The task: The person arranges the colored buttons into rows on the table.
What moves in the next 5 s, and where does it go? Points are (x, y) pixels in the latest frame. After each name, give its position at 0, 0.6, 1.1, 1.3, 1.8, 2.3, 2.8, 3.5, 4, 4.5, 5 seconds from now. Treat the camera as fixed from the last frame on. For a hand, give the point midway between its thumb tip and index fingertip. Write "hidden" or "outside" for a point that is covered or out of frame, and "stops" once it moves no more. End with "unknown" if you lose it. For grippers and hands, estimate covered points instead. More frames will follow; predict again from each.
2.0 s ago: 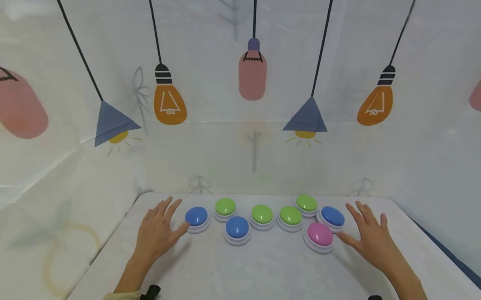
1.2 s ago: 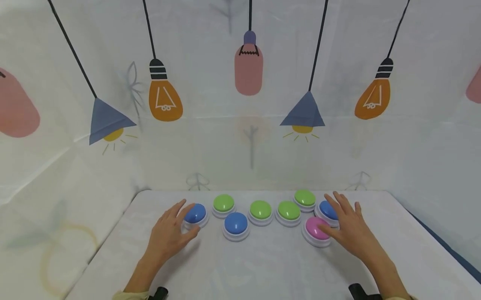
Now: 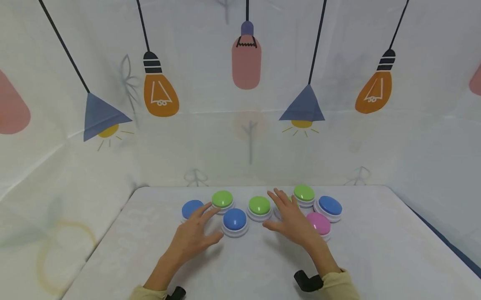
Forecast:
blue button with white base: (234, 222) (234, 222) (234, 222) (234, 222) (234, 222) (234, 221) (234, 222) (226, 224) (214, 231) (209, 247) (208, 249)
left hand: (221, 224) (226, 229) (227, 231) (227, 232) (228, 232) (228, 232) (227, 231) (221, 230) (209, 238) (203, 253) (202, 255)
right hand: (267, 210) (241, 213) (234, 221) (234, 223) (235, 224) (233, 224) (232, 225) (223, 227) (212, 235) (207, 250) (207, 252)

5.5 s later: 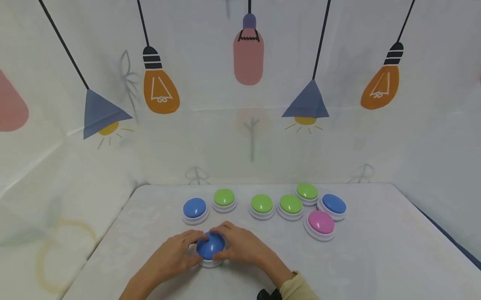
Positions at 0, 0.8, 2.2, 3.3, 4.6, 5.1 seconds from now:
blue button with white base: (195, 210) (195, 210) (194, 210) (193, 209) (208, 205) (217, 211)
left hand: (203, 254) (199, 228) (193, 220) (189, 217) (201, 215) (211, 221)
right hand: (210, 249) (216, 220) (195, 211) (193, 211) (208, 209) (219, 215)

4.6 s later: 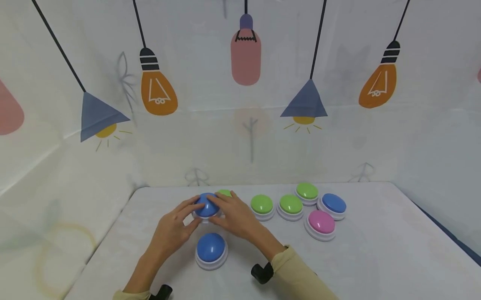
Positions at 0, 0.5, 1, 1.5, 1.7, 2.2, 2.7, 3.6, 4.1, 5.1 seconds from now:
blue button with white base: (207, 207) (216, 212) (232, 219) (246, 228) (251, 231) (256, 241) (257, 247) stops
left hand: (201, 216) (211, 222) (227, 231) (240, 240) (246, 244) (253, 256) (254, 265) (254, 267) (254, 264) (256, 223)
right hand: (207, 211) (218, 216) (234, 224) (248, 233) (253, 237) (260, 244) (259, 250) (258, 251) (260, 248) (271, 217)

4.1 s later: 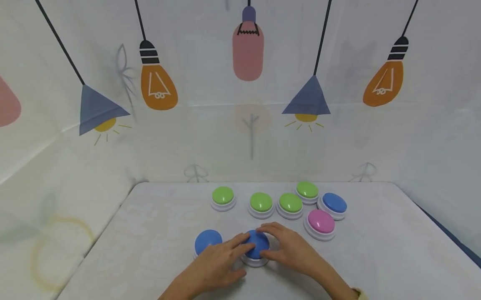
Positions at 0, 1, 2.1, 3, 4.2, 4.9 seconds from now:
green button with white base: (261, 204) (261, 204) (261, 203) (260, 204) (262, 199) (272, 206)
left hand: (251, 263) (255, 221) (258, 215) (258, 215) (260, 210) (269, 220)
right hand: (259, 246) (270, 216) (257, 205) (257, 206) (257, 201) (267, 209)

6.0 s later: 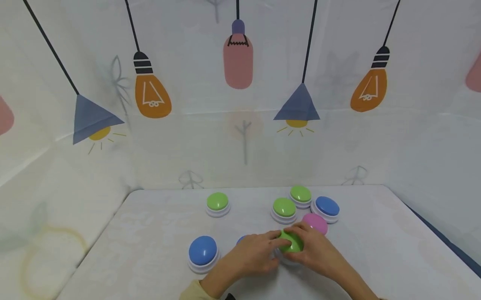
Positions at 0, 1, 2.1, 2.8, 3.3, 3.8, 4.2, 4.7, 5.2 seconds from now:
left hand: (287, 258) (287, 264) (306, 239) (319, 238) (318, 238) (318, 239) (318, 240) (318, 238) (322, 239)
right hand: (286, 248) (283, 256) (320, 224) (322, 225) (317, 229) (317, 228) (317, 228) (317, 228) (323, 230)

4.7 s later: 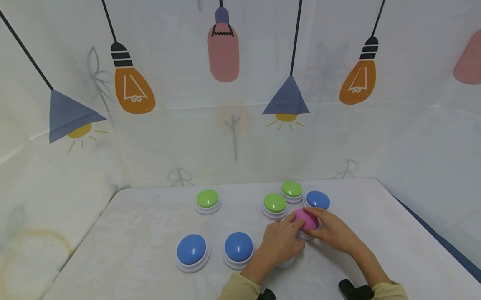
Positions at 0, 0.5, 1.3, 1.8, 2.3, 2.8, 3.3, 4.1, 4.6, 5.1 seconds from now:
pink button with white base: (306, 222) (310, 224) (329, 244) (329, 251) (329, 250) (330, 251) (326, 252) (326, 252) (326, 252) hidden
left hand: (307, 233) (311, 234) (332, 259) (332, 266) (331, 266) (332, 265) (321, 254) (262, 226) (225, 214) (211, 213)
right hand: (307, 223) (313, 225) (331, 248) (330, 253) (329, 253) (329, 252) (319, 236) (283, 207) (252, 198) (231, 186)

